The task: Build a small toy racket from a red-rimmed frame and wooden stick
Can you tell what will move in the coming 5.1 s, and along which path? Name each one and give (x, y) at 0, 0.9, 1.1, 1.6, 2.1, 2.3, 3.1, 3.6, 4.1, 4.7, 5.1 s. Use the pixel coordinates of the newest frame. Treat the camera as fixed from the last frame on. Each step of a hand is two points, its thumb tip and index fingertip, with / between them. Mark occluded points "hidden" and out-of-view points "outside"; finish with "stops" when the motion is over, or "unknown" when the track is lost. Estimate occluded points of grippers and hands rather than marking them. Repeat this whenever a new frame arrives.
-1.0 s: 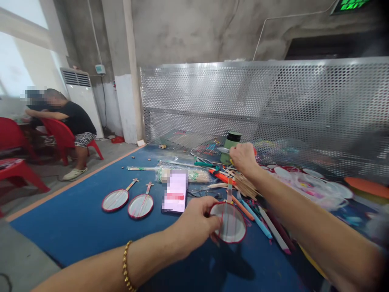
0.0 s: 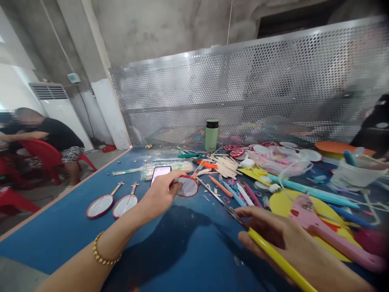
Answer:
red-rimmed toy racket with wooden handle: (187, 186) (190, 190) (190, 191) (189, 190) (192, 193) (192, 193) (192, 194) (188, 188) (183, 180) (186, 187) (177, 176)
scissors with red and yellow handles: (252, 233) (252, 236) (255, 237) (266, 228) (260, 230) (260, 234) (257, 236) (259, 224) (233, 237) (233, 239) (240, 242)
left hand: (181, 183)/(189, 182) (188, 186)/(192, 188) (189, 188)/(193, 188) (193, 188)/(192, 186) (198, 191)/(195, 191) (197, 191)/(194, 190) (191, 191)/(196, 190) (186, 189)/(192, 182) (182, 185)/(189, 174) (181, 189)/(191, 176) (173, 178)/(180, 168)
right hand: (232, 240)/(228, 219) (236, 238)/(228, 214) (239, 239)/(227, 214) (251, 227)/(239, 217) (242, 225)/(237, 215) (243, 232)/(236, 217) (243, 235)/(233, 218) (243, 220)/(239, 208) (231, 232)/(224, 215) (224, 215)/(226, 215) (193, 205)/(193, 215)

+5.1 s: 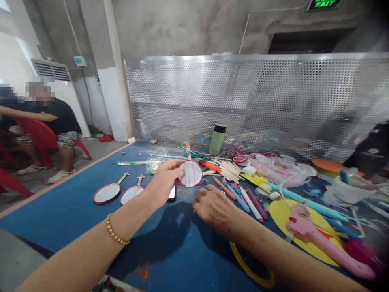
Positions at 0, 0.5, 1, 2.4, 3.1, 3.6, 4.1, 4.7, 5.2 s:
red-rimmed toy racket with wooden handle: (190, 173) (195, 184) (201, 195) (208, 222) (207, 223) (214, 217) (220, 216) (216, 217) (213, 211)
left hand: (187, 175)/(194, 166) (193, 185)/(200, 178) (198, 195)/(203, 188) (201, 215)/(210, 210) (202, 216)/(214, 210) (224, 217)/(231, 197) (209, 198)/(218, 198) (224, 208)/(213, 214) (223, 203)/(213, 208)
right hand: (201, 202)/(199, 212) (224, 168)/(223, 171) (264, 143)/(268, 143) (226, 191)/(223, 197) (231, 197)/(228, 199) (219, 212)/(206, 200) (223, 207)/(219, 211) (217, 205)/(216, 210) unknown

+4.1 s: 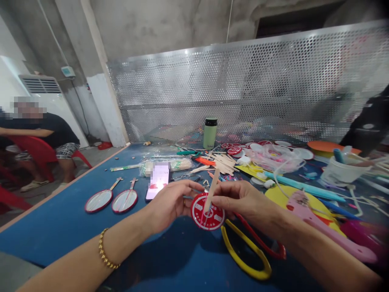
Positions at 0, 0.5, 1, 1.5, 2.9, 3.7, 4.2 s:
red-rimmed toy racket with wooden handle: (208, 211) (205, 212) (201, 206) (211, 228) (205, 218) (202, 209) (204, 214)
pink hot glue gun: (313, 219) (313, 219) (313, 219) (313, 219) hidden (284, 200) hidden
left hand: (197, 193)/(207, 192) (212, 203)/(203, 209) (209, 198)/(202, 203) (220, 218)/(215, 225) (214, 213)/(207, 215) (207, 204)/(201, 207) (210, 211)/(203, 213)

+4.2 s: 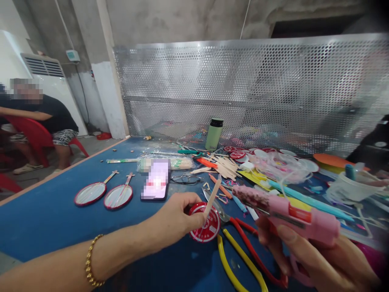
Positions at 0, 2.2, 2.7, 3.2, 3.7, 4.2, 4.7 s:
red-rimmed toy racket with wooden handle: (204, 221) (198, 209) (188, 196) (191, 199) (202, 218) stops
left hand: (211, 219)/(203, 220) (204, 204)/(200, 205) (194, 189)/(191, 193) (197, 193)/(194, 197) (212, 212)/(203, 214) (213, 214)/(205, 217) (214, 217)/(206, 218)

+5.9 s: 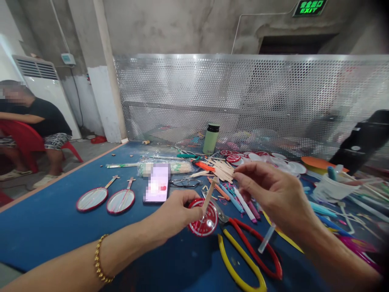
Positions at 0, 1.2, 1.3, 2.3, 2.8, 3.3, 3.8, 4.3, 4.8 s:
red-rimmed toy racket with wooden handle: (202, 217) (211, 196) (210, 200) (210, 207) (208, 218) (206, 216) (209, 225) (209, 225) (208, 220)
left hand: (212, 210)/(205, 214) (203, 205)/(214, 200) (197, 192)/(205, 188) (209, 199)/(208, 211) (211, 219)/(208, 222) (207, 215)/(205, 220) (205, 226)/(210, 226) (214, 225)/(209, 227) (209, 219)/(211, 222)
right hand: (234, 176)/(234, 176) (215, 197)/(214, 211) (217, 200)/(217, 214) (219, 199)/(215, 207) (214, 210)/(213, 224) (219, 199)/(217, 213) (287, 143)/(286, 147) unknown

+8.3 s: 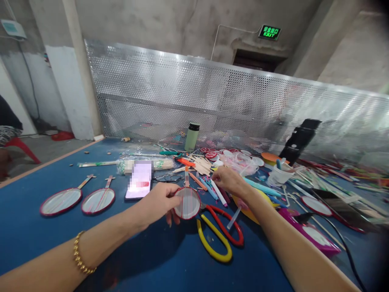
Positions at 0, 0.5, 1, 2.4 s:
left hand: (184, 202)/(185, 204) (187, 201)/(187, 206) (190, 194)/(191, 193) (193, 196)/(193, 198)
right hand: (210, 181)/(210, 175) (214, 172)/(216, 173) (201, 182)/(203, 184) (191, 187)/(191, 192)

